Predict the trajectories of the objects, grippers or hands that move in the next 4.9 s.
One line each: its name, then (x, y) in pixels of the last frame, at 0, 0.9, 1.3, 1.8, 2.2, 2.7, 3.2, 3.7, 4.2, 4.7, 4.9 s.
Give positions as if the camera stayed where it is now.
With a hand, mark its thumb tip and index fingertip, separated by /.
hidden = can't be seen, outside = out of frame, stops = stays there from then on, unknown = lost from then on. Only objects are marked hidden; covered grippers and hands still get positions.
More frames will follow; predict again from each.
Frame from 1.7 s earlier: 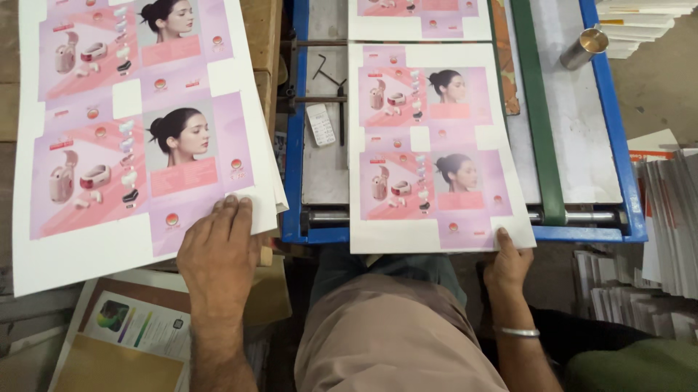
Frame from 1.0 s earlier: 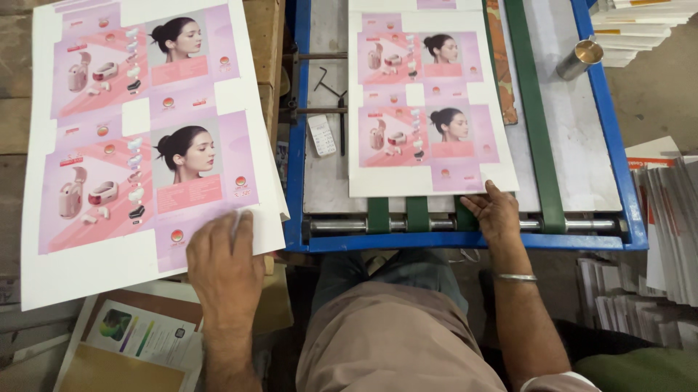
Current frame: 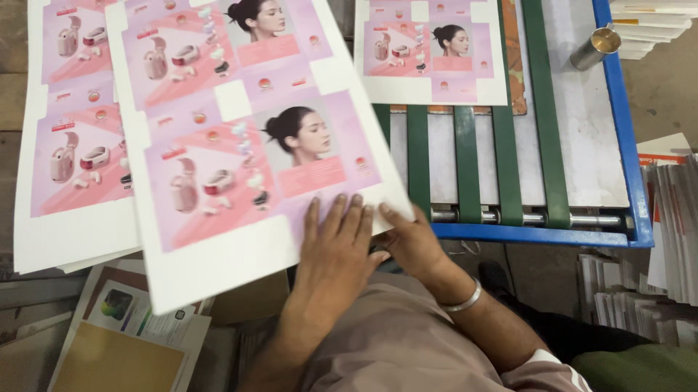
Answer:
pink printed packaging sheet: (240, 109) (439, 139) (438, 104) (434, 52) (434, 52) (434, 52) (434, 52) hidden hidden hidden hidden
pink printed packaging sheet: (82, 109) (82, 109) (82, 109) (134, 104) (128, 97) (275, 127) (441, 125) (440, 119) (436, 78) (448, 44) (448, 44)
pink printed packaging sheet: hidden hidden hidden hidden (140, 95) (140, 95) (140, 95) (140, 95) (146, 100) (138, 102) (207, 119)
left hand: (375, 252)/(359, 206) (254, 223)/(244, 197) (249, 228)/(247, 205) (248, 230)/(237, 197) (208, 222)/(203, 182) (358, 261)/(339, 211) (248, 215)/(236, 184) (251, 233)/(245, 204) (242, 226)/(236, 198) (206, 226)/(204, 187) (322, 237)/(317, 196)
right hand: (390, 208)/(376, 196) (515, 234)/(519, 222) (512, 186)/(514, 183) (502, 170)/(495, 169) (449, 200)/(439, 190) (420, 200)/(411, 188) (513, 217)/(518, 207) (509, 205)/(512, 198) (503, 176)/(494, 177) (441, 202)/(431, 189) (388, 236)/(368, 219)

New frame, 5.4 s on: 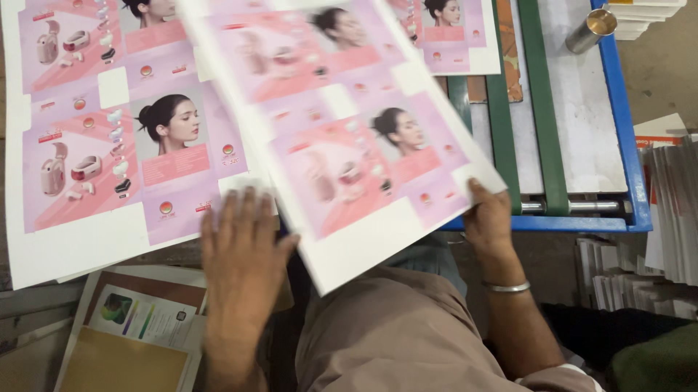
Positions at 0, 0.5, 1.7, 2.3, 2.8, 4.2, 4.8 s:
pink printed packaging sheet: (347, 107) (436, 134) (431, 27) (431, 27) (431, 27) hidden hidden
pink printed packaging sheet: (118, 93) (118, 93) (124, 97) (273, 118) (443, 125) (420, 36) (420, 36)
pink printed packaging sheet: hidden hidden (252, 165) (252, 165) (252, 165) (129, 97) (190, 120)
left hand: (295, 235)/(267, 194) (247, 218)/(237, 193) (207, 228)/(203, 185) (343, 252)/(320, 206) (243, 217)/(234, 186) (231, 242)/(228, 197) (331, 230)/(318, 187)
right hand: (469, 182)/(468, 170) (510, 226)/(513, 215) (464, 181)/(456, 174) (430, 186)/(422, 173) (514, 217)/(519, 207) (486, 189)/(480, 183) (366, 235)/(346, 221)

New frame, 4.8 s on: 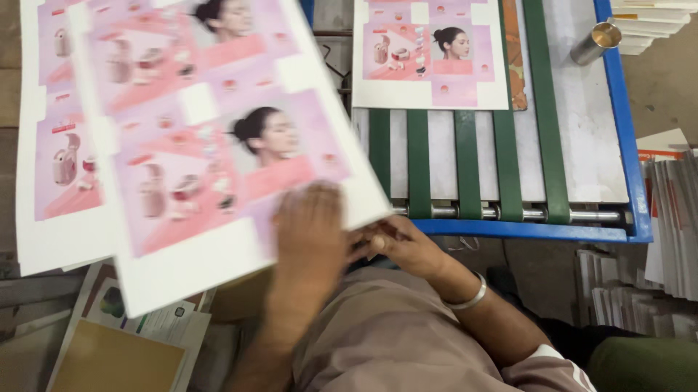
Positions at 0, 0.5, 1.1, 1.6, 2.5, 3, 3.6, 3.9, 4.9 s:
pink printed packaging sheet: (209, 112) (407, 92) (440, 124) (441, 82) (432, 29) (432, 29) (432, 29) hidden hidden
pink printed packaging sheet: (60, 131) (60, 131) (60, 131) (60, 131) (243, 109) (432, 91) (439, 130) (440, 105) (432, 19)
pink printed packaging sheet: hidden hidden hidden hidden (139, 83) (139, 83) (139, 83) (139, 83) (201, 98)
left hand: (339, 228)/(328, 185) (278, 223)/(258, 183) (259, 212)/(253, 185) (256, 212)/(253, 187) (388, 246)/(369, 196) (261, 208)/(249, 171) (259, 207)/(240, 172) (252, 208)/(249, 181) (323, 220)/(317, 180)
right hand: (373, 235)/(354, 221) (500, 185)/(507, 170) (509, 218)/(514, 208) (504, 167)/(506, 161) (397, 201)/(383, 186) (515, 181)/(526, 167) (511, 223)/(517, 210) (510, 191)/(516, 182) (407, 219)/(389, 197)

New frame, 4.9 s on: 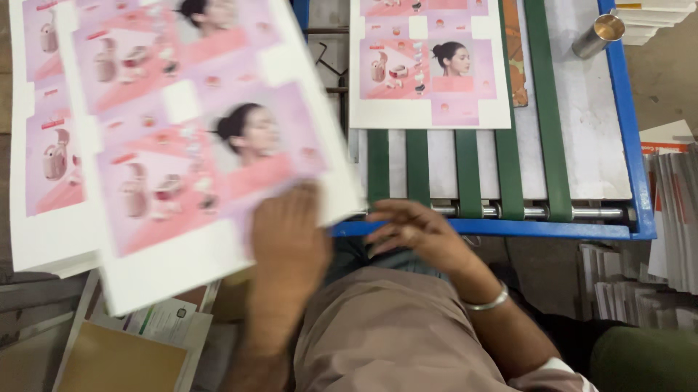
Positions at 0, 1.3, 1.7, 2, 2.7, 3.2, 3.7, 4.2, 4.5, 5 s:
pink printed packaging sheet: (194, 109) (434, 130) (434, 92) (430, 68) (425, 35) (425, 35) (425, 35) hidden hidden hidden
pink printed packaging sheet: (46, 131) (46, 131) (46, 131) (46, 131) (205, 106) (376, 93) (441, 129) (434, 96) (429, 73) (415, 50)
pink printed packaging sheet: hidden hidden hidden hidden (133, 90) (133, 90) (133, 90) (133, 90) (133, 90) (164, 105)
left hand: (321, 228)/(313, 187) (257, 218)/(241, 184) (253, 219)/(248, 195) (253, 236)/(241, 198) (330, 232)/(317, 193) (282, 229)/(250, 185) (251, 219)/(239, 186) (251, 216)/(242, 189) (249, 222)/(242, 186) (292, 216)/(286, 181)
right hand: (406, 225)/(388, 202) (505, 224)/(512, 212) (500, 175)/(504, 168) (500, 169)/(492, 170) (383, 227)/(367, 206) (493, 173)/(498, 159) (514, 229)/(520, 217) (505, 184)/(507, 178) (498, 174)/(491, 173) (424, 205)/(409, 191)

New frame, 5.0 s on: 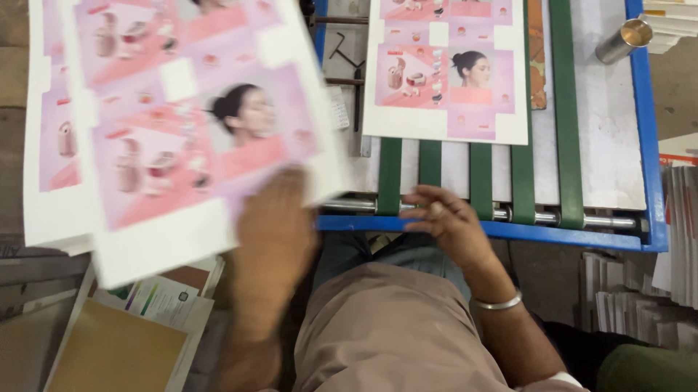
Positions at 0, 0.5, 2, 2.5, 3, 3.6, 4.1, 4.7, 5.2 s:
pink printed packaging sheet: (188, 85) (343, 87) (451, 76) (467, 39) (467, 39) (467, 39) (467, 39) hidden hidden
pink printed packaging sheet: (52, 120) (52, 120) (52, 120) (154, 66) (312, 87) (461, 117) (450, 121) (449, 67) (457, 28)
pink printed packaging sheet: hidden hidden hidden (133, 59) (133, 59) (133, 59) (133, 59) (133, 59) (166, 51)
left hand: (304, 207)/(302, 172) (333, 223)/(305, 174) (258, 199)/(254, 175) (235, 196)/(232, 155) (361, 237)/(339, 185) (265, 198)/(254, 162) (261, 192)/(255, 171) (264, 199)/(255, 173) (251, 192)/(251, 156)
right hand: (436, 206)/(421, 190) (467, 179)/(471, 160) (504, 170)/(501, 166) (467, 190)/(459, 181) (446, 185)/(449, 167) (523, 214)/(532, 204) (509, 220)/(517, 211) (506, 171)/(498, 170) (453, 189)/(441, 179)

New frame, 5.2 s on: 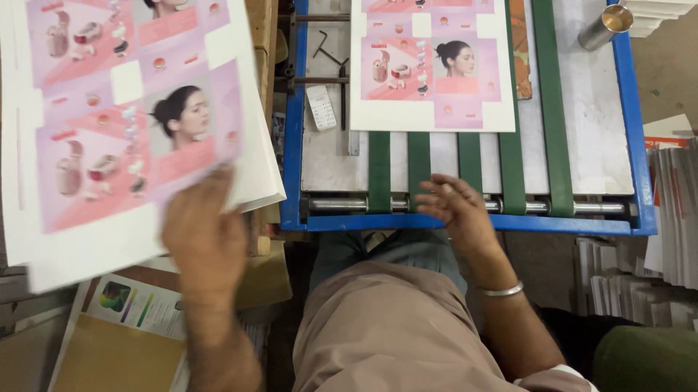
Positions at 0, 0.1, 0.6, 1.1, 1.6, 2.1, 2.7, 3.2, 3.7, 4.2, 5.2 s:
pink printed packaging sheet: (131, 87) (163, 99) (304, 99) (447, 110) (432, 111) (429, 59) (439, 31) (439, 31) (439, 31) hidden hidden
pink printed packaging sheet: (262, 163) (262, 163) (262, 163) (262, 163) (262, 163) (121, 84) (121, 80) (307, 79) (444, 112) (432, 103) (425, 29)
pink printed packaging sheet: hidden hidden hidden hidden hidden hidden (115, 82) (115, 82) (115, 82) (115, 82) (164, 96)
left hand: (240, 208)/(237, 172) (303, 215)/(298, 180) (324, 237)/(289, 189) (254, 208)/(230, 177) (244, 207)/(233, 187) (253, 223)/(242, 195) (212, 205)/(208, 174) (333, 235)/(313, 190) (255, 210)/(246, 176) (258, 217)/(246, 185) (297, 218)/(287, 175)
right hand: (444, 188)/(432, 178) (416, 203)/(399, 188) (455, 179)/(447, 167) (526, 207)/(529, 195) (512, 204)/(515, 195) (500, 156)/(493, 157) (436, 189)/(425, 175) (443, 173)/(446, 153) (511, 203)/(521, 190) (497, 192)/(503, 184) (403, 210)/(385, 192)

